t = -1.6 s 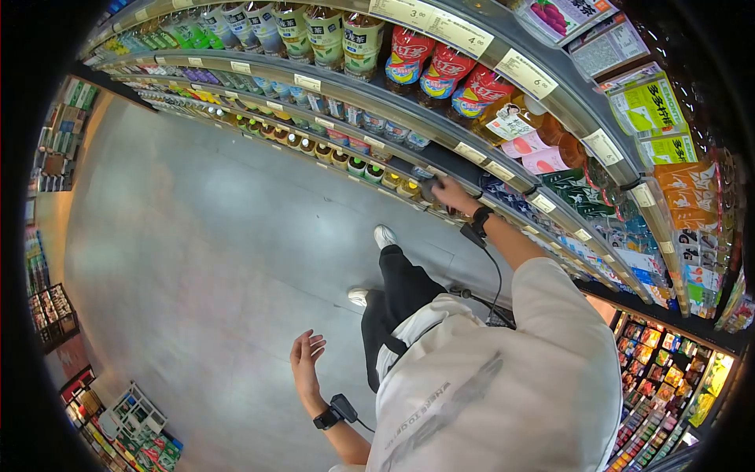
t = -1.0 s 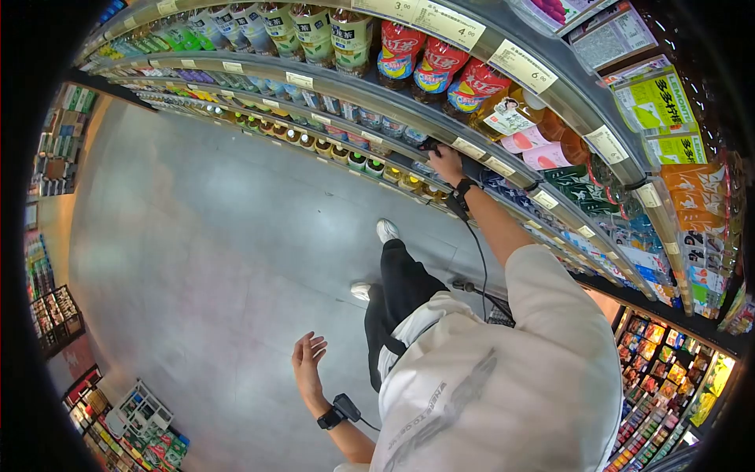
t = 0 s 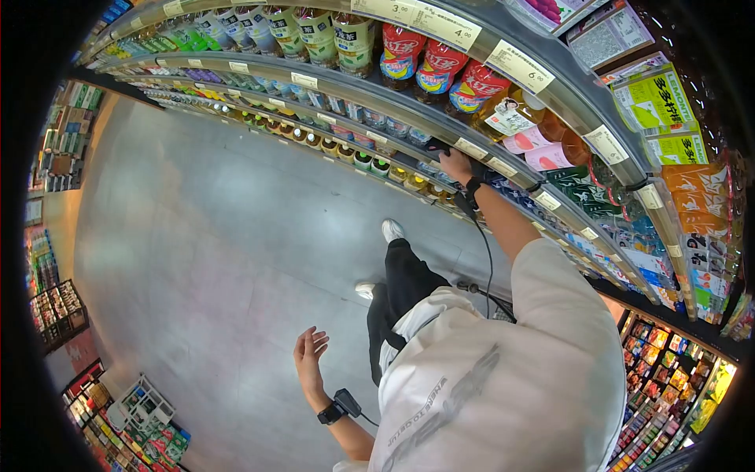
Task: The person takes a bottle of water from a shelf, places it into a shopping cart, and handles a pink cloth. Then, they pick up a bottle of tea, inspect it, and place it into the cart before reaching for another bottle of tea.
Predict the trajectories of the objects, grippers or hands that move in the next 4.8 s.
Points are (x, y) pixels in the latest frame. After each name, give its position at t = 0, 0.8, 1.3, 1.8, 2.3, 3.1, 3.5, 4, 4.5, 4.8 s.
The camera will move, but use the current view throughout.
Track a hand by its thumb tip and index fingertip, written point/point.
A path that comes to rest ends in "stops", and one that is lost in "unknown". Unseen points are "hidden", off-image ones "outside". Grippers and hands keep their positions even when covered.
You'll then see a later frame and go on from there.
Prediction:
pink and gray cloth: (436, 147) (434, 149) (432, 149) (430, 150) (437, 186) (441, 155) (450, 155) (442, 156) (440, 146) (452, 158)
left hand: (308, 333)/(316, 328) (310, 335)/(316, 330) (308, 330)/(316, 325) (311, 329)/(318, 324) (311, 317)/(319, 314) (309, 320)/(317, 315) (305, 325)/(313, 320) (307, 328)/(314, 324) (309, 336)/(317, 330) (316, 347)/(324, 340)
right hand: (439, 153)/(445, 155) (442, 142)/(448, 152) (454, 152)/(457, 145) (434, 155)/(432, 148) (442, 175)/(446, 176) (449, 162)/(447, 150) (459, 167)/(461, 154) (445, 162)/(451, 156) (446, 150)/(452, 146) (450, 162)/(453, 158)

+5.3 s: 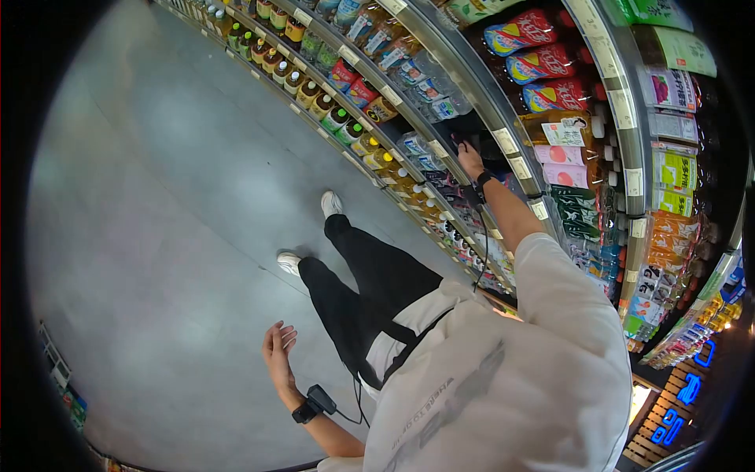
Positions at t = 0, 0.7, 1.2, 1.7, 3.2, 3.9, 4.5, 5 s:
pink and gray cloth: (458, 140) (457, 128) (455, 152) (423, 194) (440, 379) (524, 385) (519, 427) (494, 437)
left hand: (275, 328)/(283, 323) (269, 318)/(278, 314) (258, 318)/(267, 313) (243, 313)/(253, 307) (433, 384)/(428, 372) (512, 368)/(511, 362) (498, 422)/(521, 405) (485, 418)/(500, 408)
right hand: (460, 143)/(463, 139) (448, 131)/(462, 121) (451, 160)/(461, 146) (423, 200)/(424, 186) (444, 349)/(450, 340) (506, 389)/(515, 380) (509, 421)/(517, 418) (475, 435)/(479, 429)

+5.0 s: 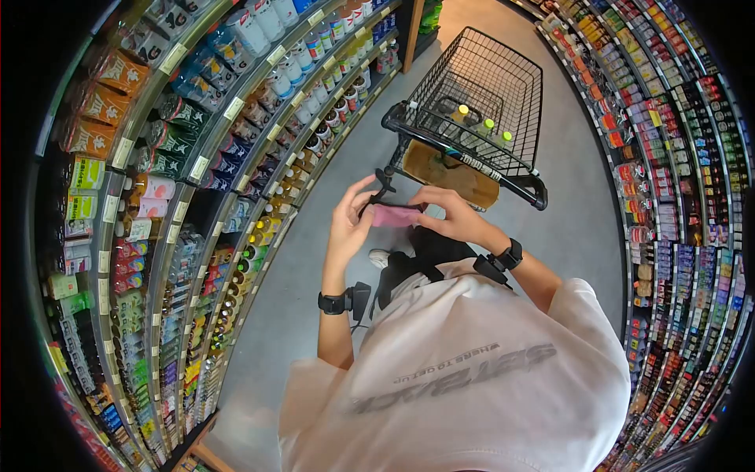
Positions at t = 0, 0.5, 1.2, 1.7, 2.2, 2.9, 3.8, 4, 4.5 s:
pink and gray cloth: (393, 214) (386, 215) (395, 217) (430, 184) (419, 164) stops
clear bottle with yellow cap: (459, 116) (459, 116) (459, 116) (459, 116) (459, 116) (459, 105) (384, 197) (323, 251) (285, 215)
left hand: (380, 209)/(373, 177) (402, 190)/(397, 163) (413, 184)/(409, 180) (397, 180)/(397, 179) (375, 185)/(378, 183) (366, 203)/(368, 201) (349, 238)/(338, 204) (345, 275)/(330, 225) (310, 251)/(283, 220)
right hand: (417, 219)/(411, 209) (426, 210)/(425, 200) (438, 183)/(416, 189) (457, 181)/(452, 182) (455, 97)/(458, 88) (462, 100)/(460, 90) (420, 147)/(408, 118) (335, 229)/(317, 191) (297, 212)/(293, 179)

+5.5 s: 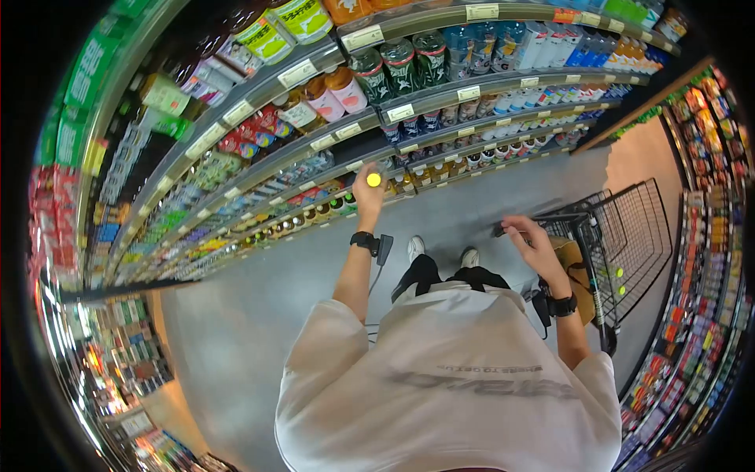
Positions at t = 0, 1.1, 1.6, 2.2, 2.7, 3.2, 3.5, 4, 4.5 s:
clear bottle with yellow cap: (373, 176) (375, 139) (373, 139) hidden hidden hidden hidden (367, 140) (367, 140)
clear bottle with green cap: (612, 273) (612, 273) (612, 273) (614, 270) (615, 267) (650, 256) (637, 234) (422, 194) (332, 163)
left hand: (384, 179)/(375, 165) (375, 138)/(367, 127) (377, 137)/(365, 129) (389, 165)/(384, 163) (450, 175)/(447, 177) (505, 176)/(503, 177) (514, 194)/(515, 191) (446, 217)/(452, 189) (350, 172)/(343, 158)
right hand: (511, 231)/(507, 220) (464, 267)/(463, 260) (472, 268)/(470, 261) (644, 259)/(640, 252) (613, 274)/(620, 267) (646, 263)/(652, 260) (640, 251)/(651, 242) (446, 203)/(451, 186) (442, 211)/(441, 205)

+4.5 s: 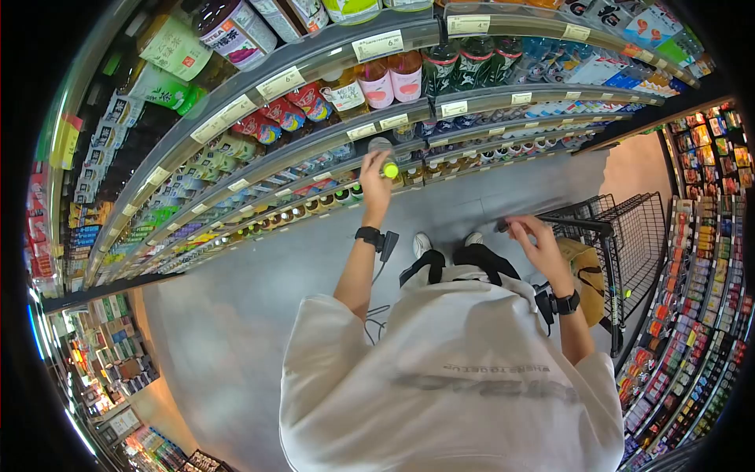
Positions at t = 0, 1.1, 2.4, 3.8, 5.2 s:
clear bottle with green cap: (385, 159) (388, 138) hidden (385, 137) (385, 137)
clear bottle with green cap: (619, 293) (619, 293) (625, 290) (545, 258) (375, 164)
left hand: (393, 169)/(388, 152) (384, 137)/(373, 128) (480, 183)/(472, 177) (542, 277)/(539, 250) (386, 168)/(374, 158)
right hand: (516, 227)/(512, 219) (542, 257)/(537, 256) (634, 289)/(636, 293) (550, 255)/(553, 253) (599, 234)/(616, 226)

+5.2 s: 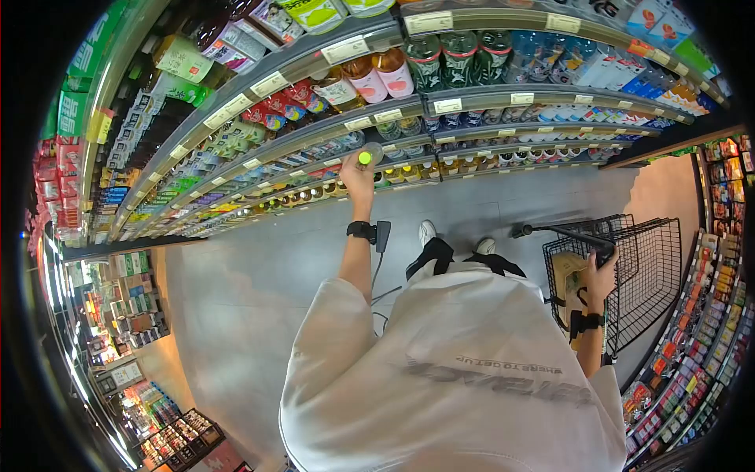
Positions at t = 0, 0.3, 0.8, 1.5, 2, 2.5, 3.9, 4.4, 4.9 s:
clear bottle with green cap: (369, 155) (364, 147) (355, 146) (360, 135) (365, 134) (365, 132) hidden (369, 144) (369, 144)
left hand: (375, 159)/(365, 149) (372, 157)/(366, 144) (365, 154)/(362, 141) (363, 134)/(355, 134) (362, 131)/(363, 131) (364, 131)/(359, 129) (420, 203)/(421, 198) (384, 241)/(389, 244) (378, 283)/(383, 279)
right hand: (595, 251)/(617, 246) (594, 251)/(616, 245) (593, 249)/(616, 246) (594, 251)/(616, 246) (593, 251)/(615, 246) (595, 250)/(616, 244) (603, 283)/(619, 265) (597, 333)/(606, 333) (596, 331)/(604, 335)

